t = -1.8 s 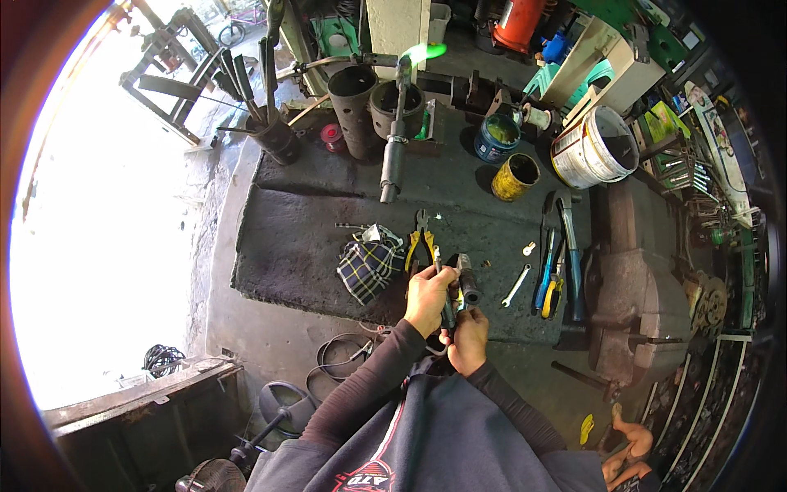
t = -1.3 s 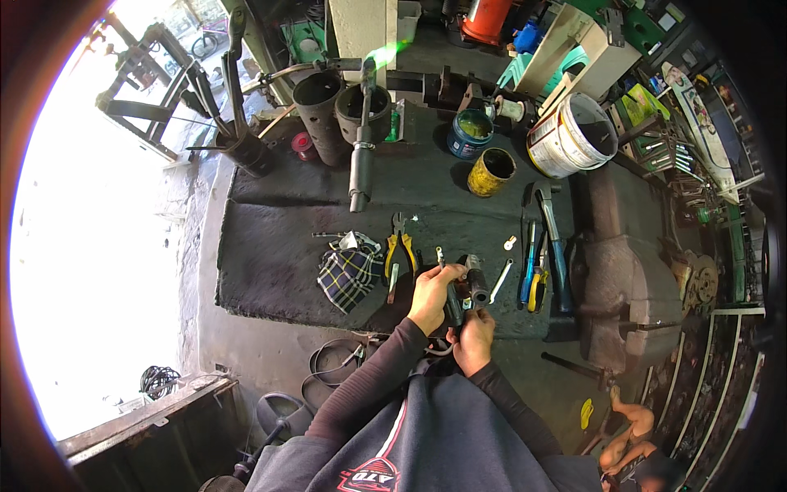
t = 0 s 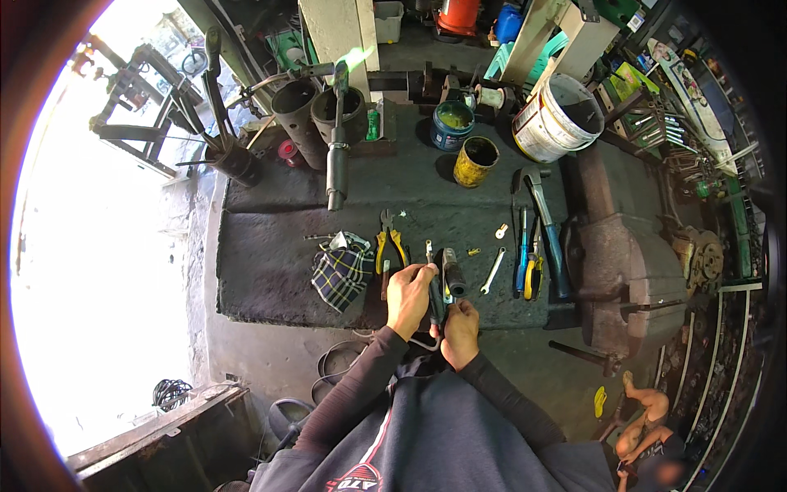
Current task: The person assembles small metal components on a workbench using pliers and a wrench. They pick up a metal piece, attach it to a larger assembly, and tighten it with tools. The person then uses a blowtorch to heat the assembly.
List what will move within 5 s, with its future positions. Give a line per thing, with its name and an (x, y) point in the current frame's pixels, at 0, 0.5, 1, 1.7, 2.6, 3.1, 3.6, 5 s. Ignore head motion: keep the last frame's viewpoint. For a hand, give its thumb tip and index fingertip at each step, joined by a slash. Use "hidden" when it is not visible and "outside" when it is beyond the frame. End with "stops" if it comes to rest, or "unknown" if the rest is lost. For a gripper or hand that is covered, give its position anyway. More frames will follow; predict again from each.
welding electrode holder with black lever: (451, 276) (452, 269) (447, 268) (439, 276) (431, 278) (420, 269) (423, 266) (429, 267)
black cable with metal lug: (435, 290) (417, 295) (421, 326) (418, 333) (416, 330) (415, 329) (417, 328) (428, 330)
left hand: (430, 265)/(433, 269) (414, 278)/(419, 279) (425, 308)/(430, 320) (422, 310)/(427, 324) (419, 298)/(421, 311) (416, 298)/(421, 308) (418, 298)/(425, 310) (426, 308)/(433, 321)
right hand: (449, 302)/(446, 303) (446, 299)/(445, 293) (439, 297)/(437, 290) (432, 307)/(430, 299) (423, 312)/(424, 305) (425, 301)/(424, 301) (427, 305)/(430, 295) (434, 300)/(436, 296)

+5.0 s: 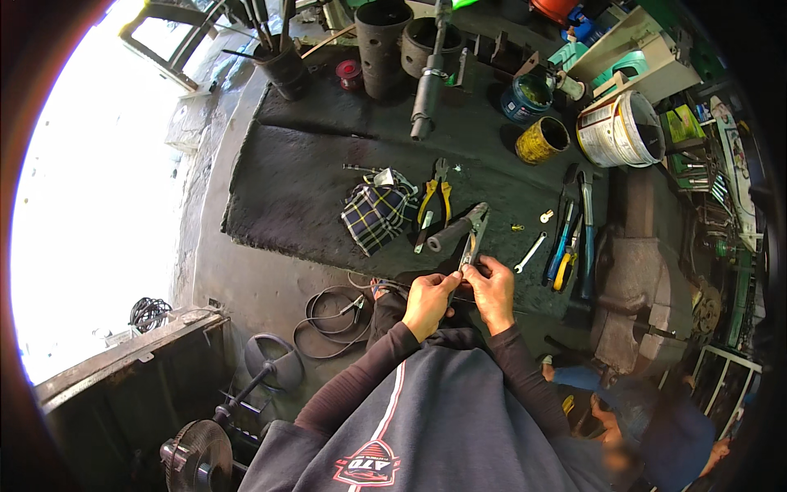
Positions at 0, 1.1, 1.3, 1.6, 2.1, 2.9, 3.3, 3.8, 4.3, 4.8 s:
welding electrode holder with black lever: (469, 230) (487, 222) (485, 216) (483, 218) (486, 214) (481, 210) stops
black cable with metal lug: (451, 295) (449, 278) (444, 272) (440, 274) (443, 270) stops
left hand: (456, 271)/(458, 287) (460, 256)/(452, 269) (457, 249)/(446, 261) (454, 249)/(443, 263) (458, 246)/(447, 259) (456, 243)/(443, 253) (428, 219)/(444, 226) (427, 232)/(441, 222) (430, 217)/(441, 221) (445, 223)/(451, 223)
right hand: (466, 266)/(467, 262) (476, 252)/(471, 246) (474, 248)/(469, 240) (471, 248)/(467, 239) (473, 244)/(470, 240) (468, 241)/(469, 237) stops

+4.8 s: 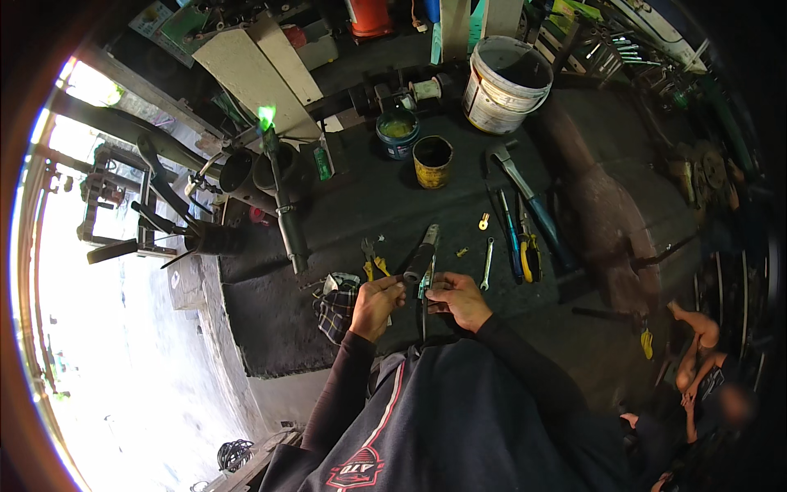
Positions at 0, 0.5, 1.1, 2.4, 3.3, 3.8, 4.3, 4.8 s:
welding electrode holder with black lever: (424, 256) (421, 255) (419, 255) (422, 254) (426, 278) (424, 258) (429, 252) (437, 239)
left hand: (400, 287)/(407, 283) (412, 281)/(414, 275) (421, 275)/(411, 275) (387, 281)/(396, 271) (405, 310)/(407, 294) (415, 308)/(421, 320) (420, 309)/(422, 326) (409, 269)/(416, 280)
right hand: (429, 292)/(426, 282) (425, 293)/(424, 285) (423, 291)/(425, 287) (427, 290)/(425, 281) (434, 287)/(429, 276) (428, 293)/(427, 285) (437, 287)/(433, 278) (452, 273)/(448, 266)

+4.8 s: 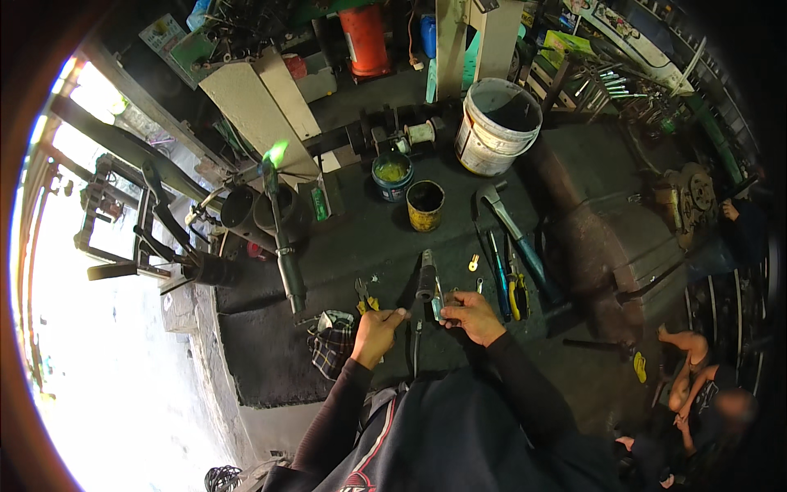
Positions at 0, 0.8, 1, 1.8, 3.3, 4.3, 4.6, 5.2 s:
welding electrode holder with black lever: (429, 279) (430, 269) (415, 276) (394, 280) (415, 286) (400, 275) (404, 270) (406, 271)
black cable with metal lug: (417, 347) (417, 347) (417, 347) (417, 347) (413, 365) (404, 352) (405, 340) (404, 338)
small metal screw: hidden (477, 322) (478, 323) hidden hidden hidden hidden (460, 300)
left hand: (402, 308)/(407, 319) (440, 275)/(442, 279) (431, 274)/(433, 279) (402, 282)/(400, 293) (402, 300)/(401, 308) (388, 287)/(389, 299) stops
right hand: (442, 312)/(439, 305) (459, 306)/(450, 290) (452, 297)/(444, 290) (453, 296)/(443, 298) (417, 351)/(426, 358) (410, 325)/(417, 344) (431, 323)/(426, 331) (447, 300)/(444, 297)

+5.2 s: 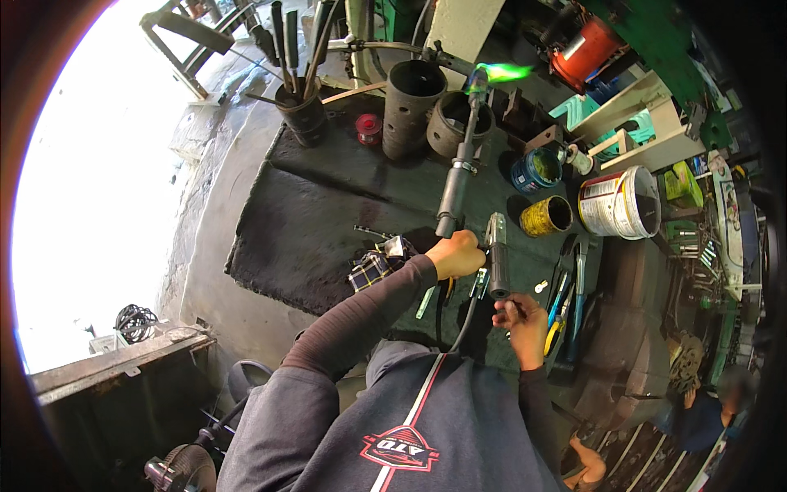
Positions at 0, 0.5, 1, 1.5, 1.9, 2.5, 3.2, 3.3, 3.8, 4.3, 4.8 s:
left hand: (476, 258)/(467, 264) (480, 257)/(470, 267) (481, 259)/(475, 271) (484, 260)/(479, 273) (486, 261)/(481, 274) (490, 264)/(480, 274) (487, 268)/(482, 278) (491, 267)/(480, 278) (480, 266)/(478, 276) stops
right hand: (508, 302)/(505, 296) (513, 295)/(513, 298) (497, 286)/(498, 279) (492, 281)/(498, 275) (496, 285)/(504, 283) (495, 283)/(500, 278) (504, 293)/(507, 286) (515, 290)/(504, 284) (494, 269)/(477, 276) (495, 271)/(478, 266) (495, 276)/(481, 273)

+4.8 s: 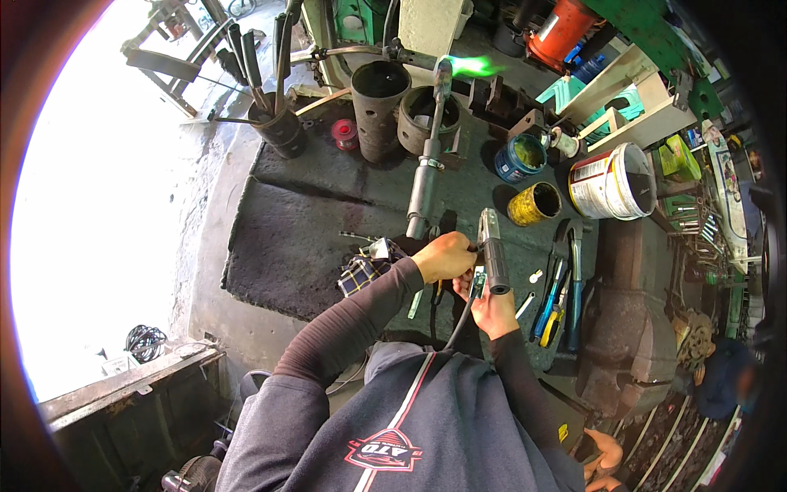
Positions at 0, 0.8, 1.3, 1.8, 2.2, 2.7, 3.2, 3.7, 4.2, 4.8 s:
right hand: (487, 269)/(473, 267) (506, 303)/(498, 288) (501, 306)/(500, 294) (500, 305)/(498, 297) (498, 298)/(498, 290) (495, 304)/(491, 292) (491, 302)/(492, 287) (491, 306)/(487, 286) (493, 298)/(489, 287) (491, 291)/(497, 274)

